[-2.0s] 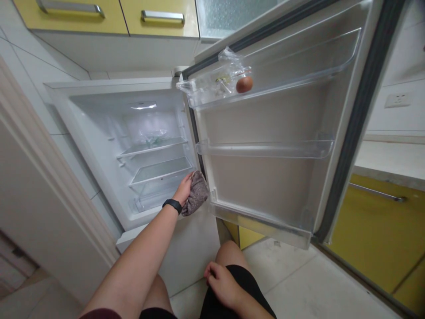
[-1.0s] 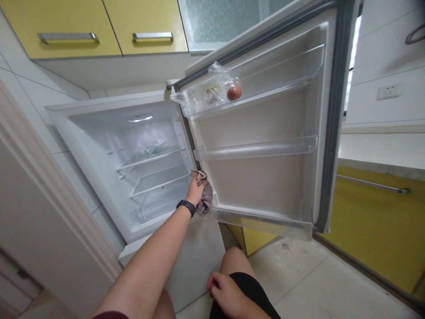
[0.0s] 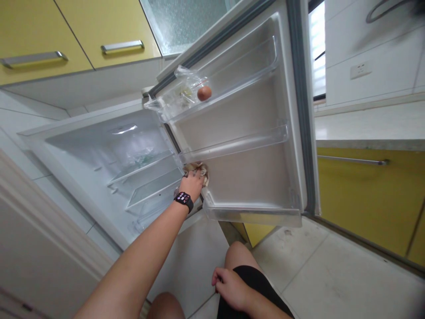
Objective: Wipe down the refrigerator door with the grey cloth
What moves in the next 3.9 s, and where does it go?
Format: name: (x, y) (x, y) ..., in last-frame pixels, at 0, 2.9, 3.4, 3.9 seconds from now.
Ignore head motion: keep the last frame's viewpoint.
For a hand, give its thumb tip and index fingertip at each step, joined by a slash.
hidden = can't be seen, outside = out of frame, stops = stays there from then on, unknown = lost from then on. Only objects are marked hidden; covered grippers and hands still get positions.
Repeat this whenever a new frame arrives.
grey cloth: (197, 175) (293, 122) (321, 104) (321, 113)
left hand: (202, 182)/(208, 181) (294, 145)/(324, 89) (323, 118)/(306, 113) (320, 127)/(304, 122)

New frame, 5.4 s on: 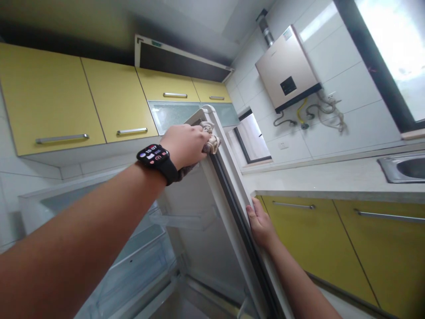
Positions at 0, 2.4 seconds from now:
grey cloth: (207, 142) (246, 181)
left hand: (206, 150)/(206, 142) (248, 198)/(248, 186)
right hand: (248, 208)/(245, 199) (258, 202)/(245, 196)

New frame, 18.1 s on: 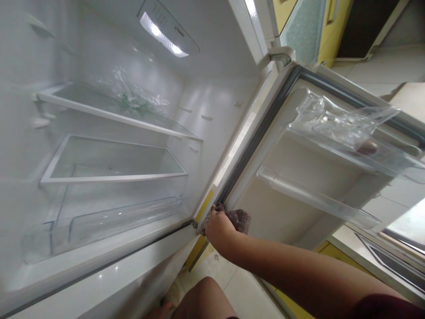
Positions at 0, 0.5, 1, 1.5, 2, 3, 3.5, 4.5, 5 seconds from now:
grey cloth: (234, 220) (229, 226) (264, 243) (267, 249) (272, 252) (240, 219) (239, 231) stops
right hand: (212, 230)/(212, 226) (208, 236)/(209, 235) (267, 246)/(257, 232) (270, 246)/(261, 233) (275, 247)/(264, 235) (246, 211)/(240, 203) (244, 219)/(238, 218) (243, 217)/(237, 216) (243, 218)/(239, 219)

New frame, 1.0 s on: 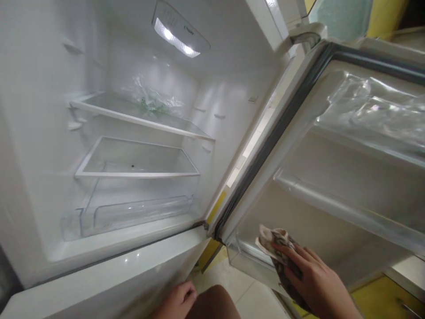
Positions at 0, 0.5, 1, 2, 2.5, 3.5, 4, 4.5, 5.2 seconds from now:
grey cloth: (282, 257) (286, 266) (292, 269) (253, 226) (251, 239) (249, 237) (251, 239) (248, 239) (274, 255)
right hand: (285, 261)/(273, 243) (290, 262)/(280, 245) (296, 265)/(283, 248) (260, 217)/(253, 208) (257, 226)/(250, 224) (256, 224)/(249, 222) (256, 225)/(252, 225) (252, 227)/(245, 225) (278, 239)/(265, 229)

